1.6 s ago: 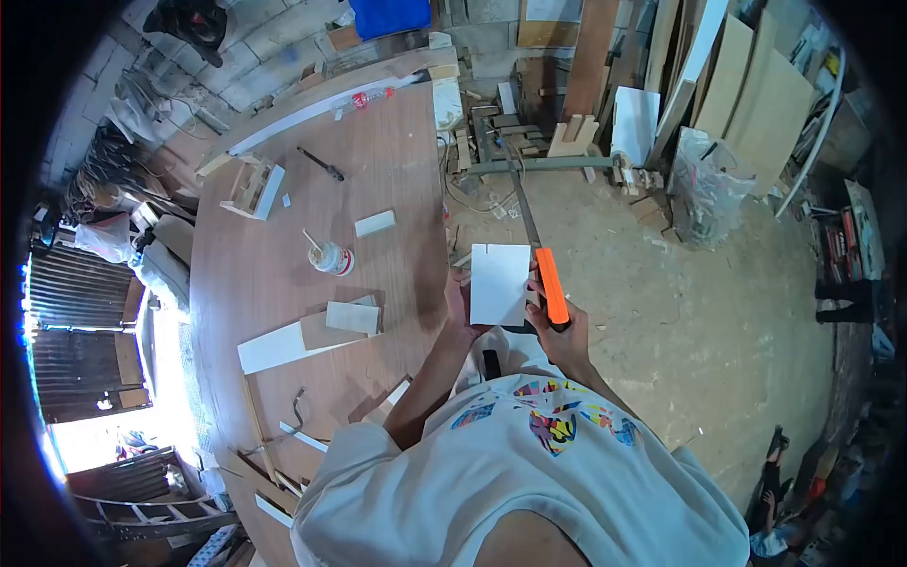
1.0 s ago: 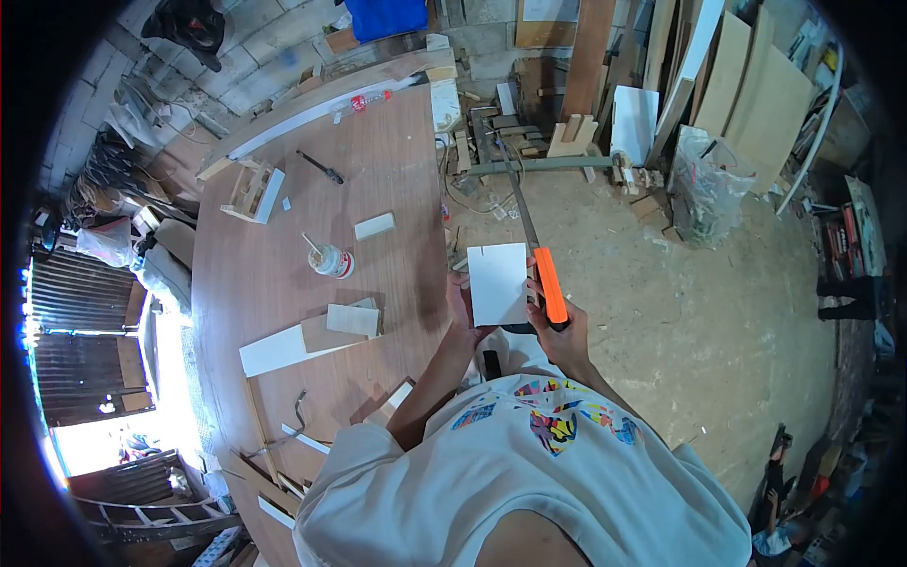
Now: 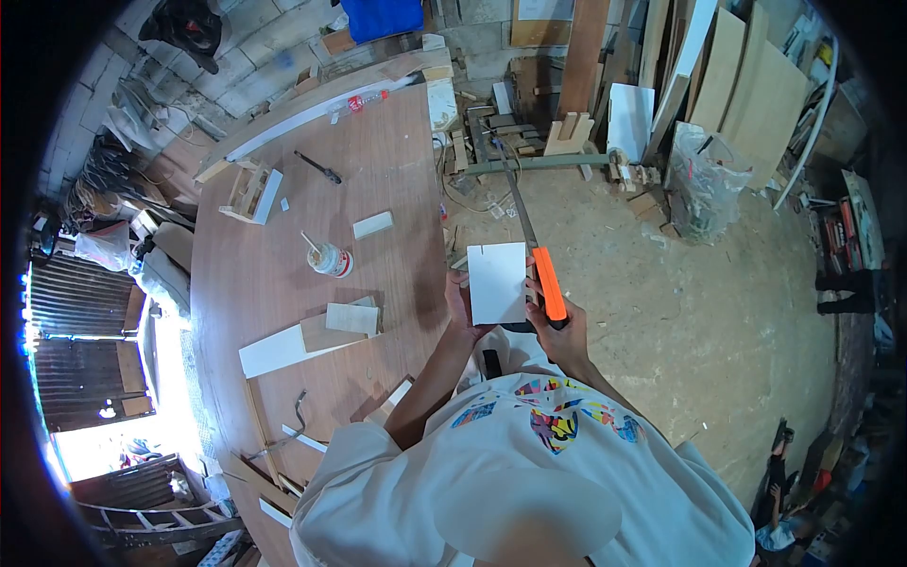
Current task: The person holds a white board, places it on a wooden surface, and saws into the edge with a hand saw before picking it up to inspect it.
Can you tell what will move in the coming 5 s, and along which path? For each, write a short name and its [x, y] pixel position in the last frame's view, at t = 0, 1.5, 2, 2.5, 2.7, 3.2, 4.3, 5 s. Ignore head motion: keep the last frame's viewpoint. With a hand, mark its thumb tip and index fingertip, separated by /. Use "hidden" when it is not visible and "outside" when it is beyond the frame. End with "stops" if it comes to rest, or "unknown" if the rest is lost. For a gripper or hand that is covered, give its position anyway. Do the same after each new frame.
small white-faced plywood board: [497, 283] [527, 268] [526, 273] [526, 277] [526, 278] [501, 286] [446, 331] [459, 347]
hand saw with orange and black handle: [537, 248] [563, 241] [564, 245] [564, 251] [562, 251] [549, 263] [525, 317] [469, 342]
left hand: [466, 271]/[509, 249] [520, 256]/[512, 236] [517, 259]/[509, 243] [517, 266]/[511, 248] [516, 264]/[511, 247] [493, 273]/[489, 245] [435, 315]/[428, 303] [449, 312]/[446, 315]
right hand: [529, 310]/[528, 287] [547, 294]/[550, 279] [548, 296]/[549, 287] [549, 301]/[550, 288] [547, 301]/[549, 291] [540, 302]/[539, 291] [524, 357]/[535, 343] [468, 395]/[477, 384]

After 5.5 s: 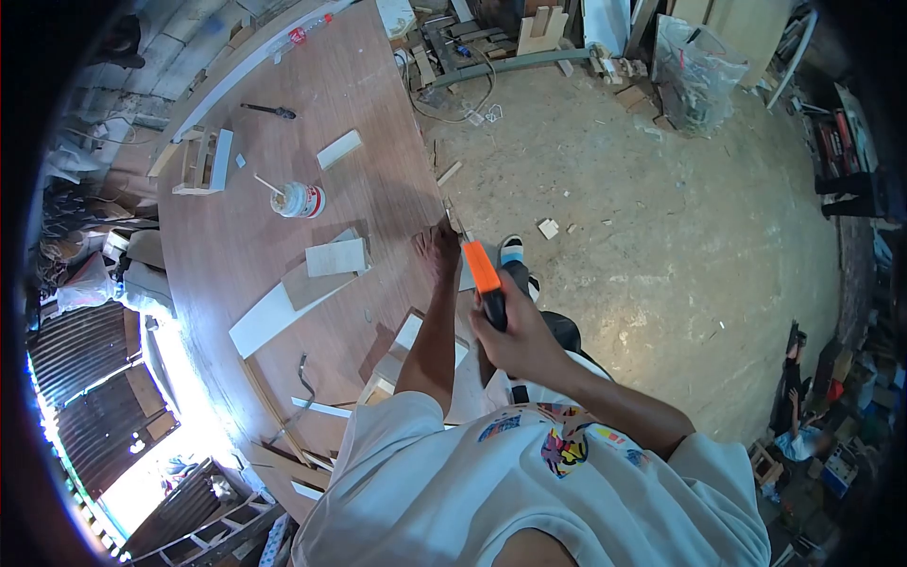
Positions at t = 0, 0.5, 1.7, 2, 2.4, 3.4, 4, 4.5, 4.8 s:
hand saw with orange and black handle: [469, 245] [457, 229] [476, 265] [473, 264] [470, 222] [436, 192] [441, 207] [434, 217] [443, 209]
right hand: [473, 313]/[479, 298] [456, 290]/[459, 279] [479, 346]/[483, 332] [474, 348]/[479, 332] [419, 200]/[441, 215] [417, 186]/[415, 186] [428, 206]/[427, 205] stops

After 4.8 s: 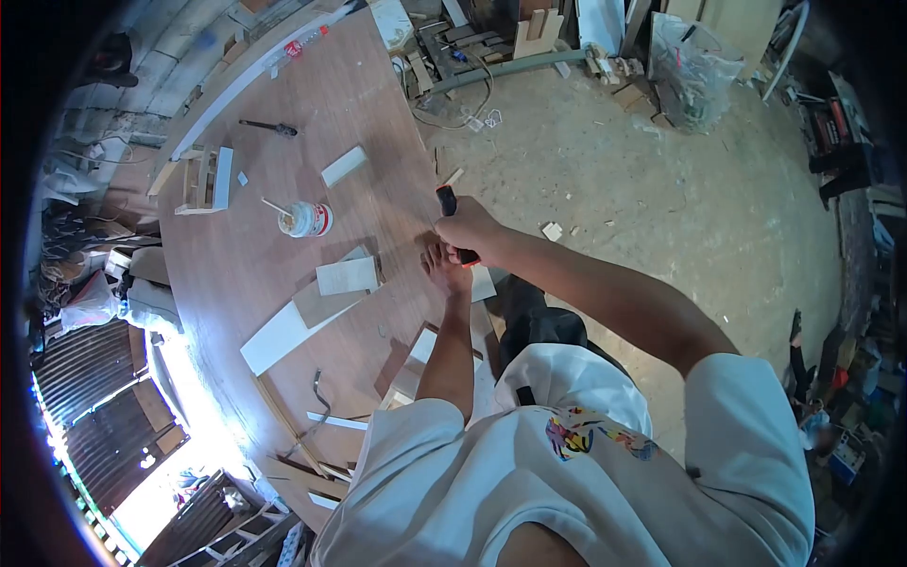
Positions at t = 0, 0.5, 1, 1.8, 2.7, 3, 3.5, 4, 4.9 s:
hand saw with orange and black handle: [456, 230] [456, 230] [472, 233] [474, 236] [470, 236] [463, 227] [474, 238] [468, 226] [468, 230]
right hand: [442, 229]/[443, 224] [445, 225]/[445, 226] [454, 236]/[453, 230] [459, 231]/[458, 229] [460, 235]/[460, 230] [454, 227]/[453, 225] [459, 238]/[455, 235] [454, 225]/[455, 217] [450, 232]/[451, 224]

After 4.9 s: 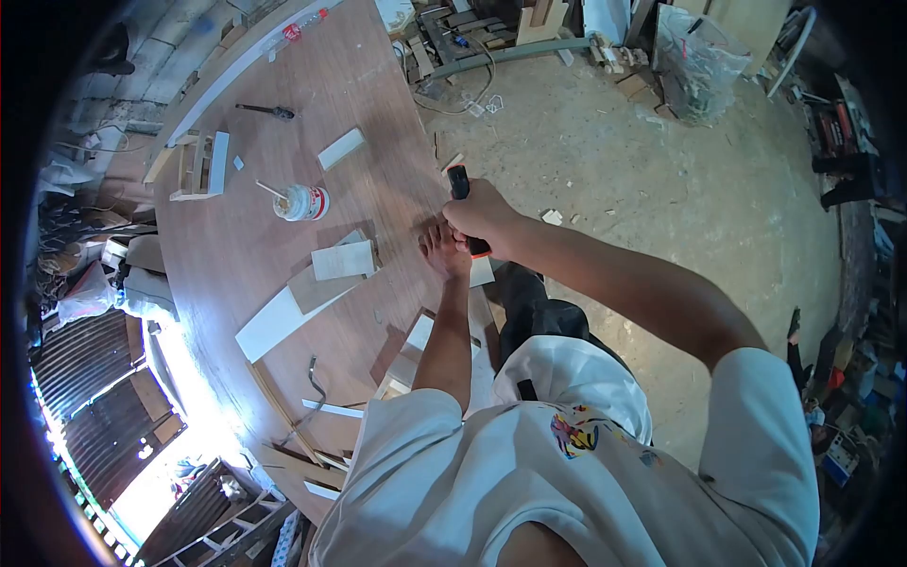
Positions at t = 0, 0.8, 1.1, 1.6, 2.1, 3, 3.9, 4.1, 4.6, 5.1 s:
hand saw with orange and black handle: [468, 213] [471, 220] [469, 208] [461, 211] [479, 209] [467, 207] [465, 198] [470, 194] [460, 208] [467, 204]
right hand: [449, 214]/[450, 206] [458, 216]/[458, 209] [450, 212]/[453, 201] [450, 207]/[450, 208] [454, 210]/[458, 201] [454, 203]/[456, 202] [458, 199]/[458, 196] [452, 195]/[452, 189] [450, 200]/[449, 205] [447, 205]/[448, 197]

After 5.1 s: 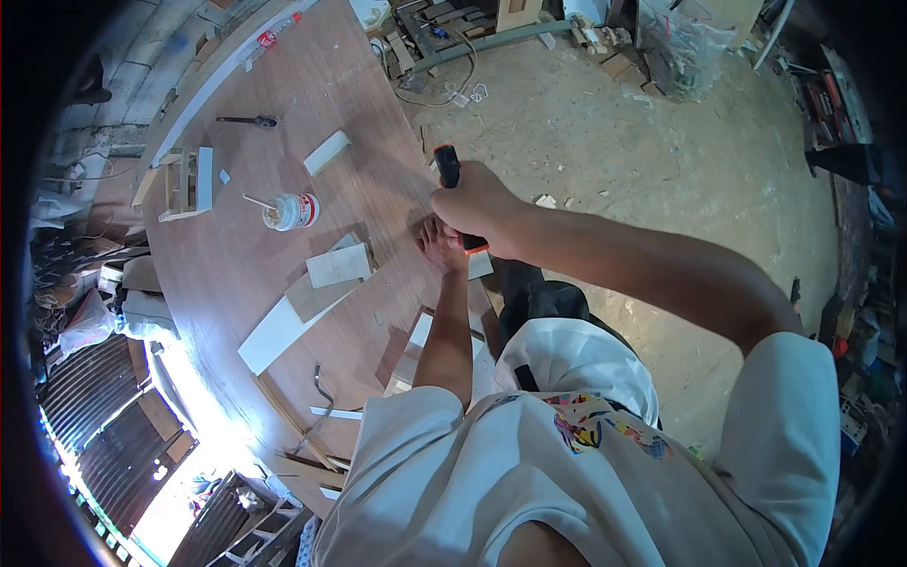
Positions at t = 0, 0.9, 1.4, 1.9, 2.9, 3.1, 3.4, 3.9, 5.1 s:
small white-faced plywood board: [478, 262] [477, 263] [477, 262] [476, 256] [476, 260] [475, 264] [477, 256] [467, 245] [449, 236]
hand saw with orange and black handle: [459, 203] [469, 212] [489, 210] [455, 204] [455, 211] [457, 210] [486, 221] [477, 268] [561, 243]
left hand: [453, 223]/[440, 220] [460, 221]/[444, 217] [448, 220]/[444, 224] [454, 223]/[443, 221] [451, 222]/[442, 217] [451, 222]/[440, 216] [458, 218]/[450, 215] [439, 218]/[434, 221] [468, 241]/[416, 231]
right hand: [439, 205]/[440, 197] [458, 212]/[458, 208] [461, 214]/[462, 207] [440, 204]/[443, 209] [448, 212]/[448, 210] [451, 216]/[451, 211] [502, 276]/[504, 265] [490, 340]/[492, 336] [563, 306]/[572, 315]

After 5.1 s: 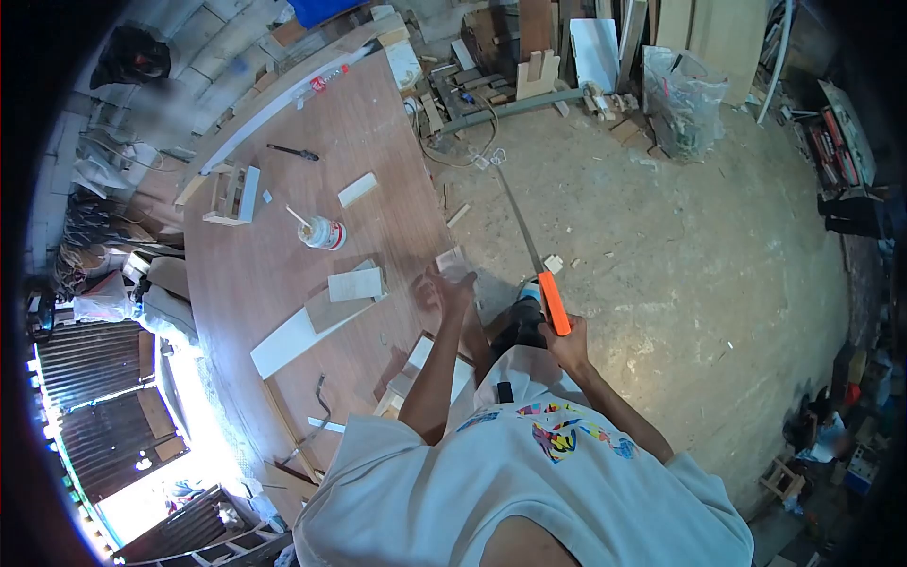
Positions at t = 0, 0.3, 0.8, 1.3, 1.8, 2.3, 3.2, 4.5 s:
small white-faced plywood board: [453, 269] [443, 255] [491, 245] [489, 241] [494, 249] [493, 247] [455, 285] [469, 287]
hand saw with orange and black handle: [543, 271] [546, 252] [599, 246] [604, 247] [587, 248] [581, 251] [572, 276] [480, 255]
left hand: [469, 276]/[425, 262] [414, 261]/[456, 232] [456, 255]/[492, 219] [453, 253]/[496, 210] [451, 260]/[501, 215] [452, 262]/[507, 221] [477, 294]/[435, 279] [453, 255]/[449, 256]
right hand: [543, 326]/[552, 335] [543, 317]/[553, 328] [588, 306]/[593, 317] [594, 303]/[598, 313] [581, 305]/[587, 312] [576, 309]/[580, 320] [573, 327]/[576, 337] [486, 311]/[491, 301]

